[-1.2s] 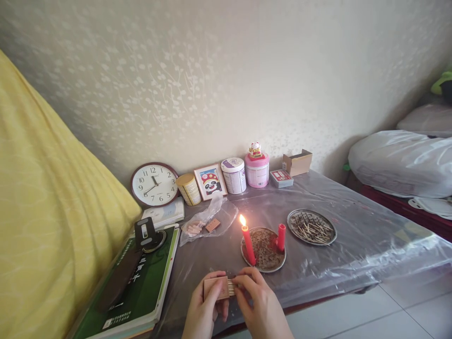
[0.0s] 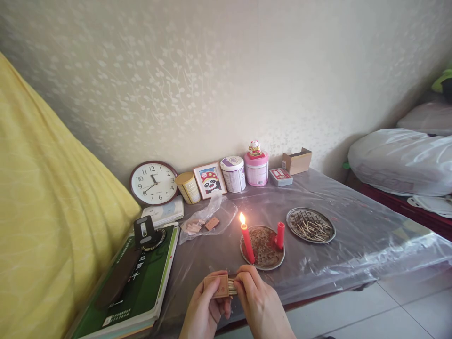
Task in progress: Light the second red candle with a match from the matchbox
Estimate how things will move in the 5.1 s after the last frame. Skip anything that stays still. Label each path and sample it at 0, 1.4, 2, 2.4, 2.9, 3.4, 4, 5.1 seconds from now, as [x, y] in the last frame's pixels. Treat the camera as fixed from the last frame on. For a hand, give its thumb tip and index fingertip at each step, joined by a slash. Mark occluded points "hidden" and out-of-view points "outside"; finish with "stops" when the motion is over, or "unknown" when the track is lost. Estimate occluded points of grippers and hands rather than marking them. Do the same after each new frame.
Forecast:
small brown matchbox: [218, 286] [218, 290] [213, 289] [209, 287] [205, 288] [210, 287] [219, 278] hidden
wooden match: hidden hidden [231, 284] [230, 283] [235, 274] [229, 284] [239, 274] hidden
left hand: [221, 278]/[226, 275] [214, 271]/[231, 275] [207, 270]/[231, 273] [204, 268]/[227, 271] [199, 267]/[220, 267] [207, 271]/[223, 268] [212, 278]/[220, 266] unknown
right hand: [239, 280]/[235, 288] [240, 282]/[235, 294] [239, 283]/[233, 289] [240, 282]/[233, 287] [244, 275]/[238, 273] [239, 284]/[231, 281] [237, 279]/[232, 286] unknown

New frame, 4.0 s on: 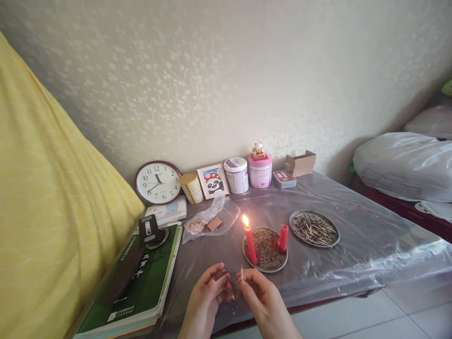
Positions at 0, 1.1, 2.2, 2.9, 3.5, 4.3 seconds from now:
small brown matchbox: [222, 279] hidden [224, 281] [226, 294] [217, 273] [219, 279]

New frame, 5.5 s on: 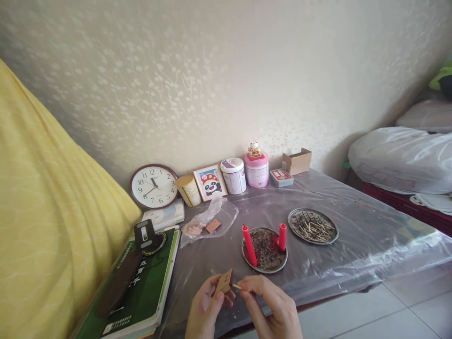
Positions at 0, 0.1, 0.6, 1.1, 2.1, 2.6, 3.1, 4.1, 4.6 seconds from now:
small brown matchbox: [224, 283] [224, 283] [210, 287] [187, 270] [188, 269] [185, 268] [188, 266] stops
wooden match: [237, 286] [237, 287] [241, 274] [243, 270] [244, 270] [239, 274] [256, 237] [258, 224] [254, 223]
left hand: [221, 288]/[230, 276] [221, 289]/[230, 277] [203, 300]/[211, 278] [179, 275]/[190, 265] [180, 273]/[191, 262] [179, 272]/[190, 263] [183, 272]/[192, 265] stops
right hand: [247, 292]/[241, 291] [247, 294]/[241, 294] [244, 273]/[241, 277] [251, 267]/[249, 280] [251, 264]/[250, 276] [247, 271]/[242, 277] [266, 236]/[263, 238] [267, 226]/[265, 226] [264, 225]/[262, 225]

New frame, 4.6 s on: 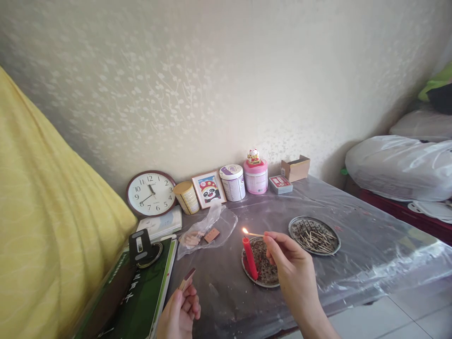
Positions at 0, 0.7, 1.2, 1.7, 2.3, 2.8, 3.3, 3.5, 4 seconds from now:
wooden match: [255, 234] [253, 235] [255, 235] [260, 236] [295, 235] stops
right hand: [266, 237]/[263, 237] [263, 235]/[261, 238] [264, 235]/[262, 238] [271, 236]/[268, 239] [305, 235]/[305, 246] [304, 234]/[300, 242] [303, 233]/[300, 242] [304, 233]/[301, 242] [304, 234]/[303, 245]

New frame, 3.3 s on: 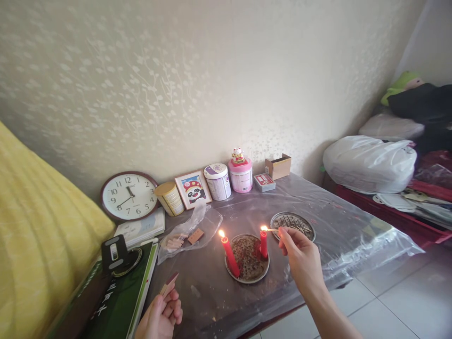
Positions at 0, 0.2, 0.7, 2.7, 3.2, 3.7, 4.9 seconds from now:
small brown matchbox: [169, 286] [169, 286] [170, 286] hidden hidden [179, 294] [200, 303]
wooden match: [271, 230] [273, 229] [272, 230] [307, 230] hidden hidden hidden
right hand: [280, 228]/[277, 237] [280, 228]/[278, 237] [281, 229]/[280, 240] [314, 228]/[311, 227] [312, 225]/[311, 225] [240, 282]/[240, 288] [213, 303]/[212, 288]

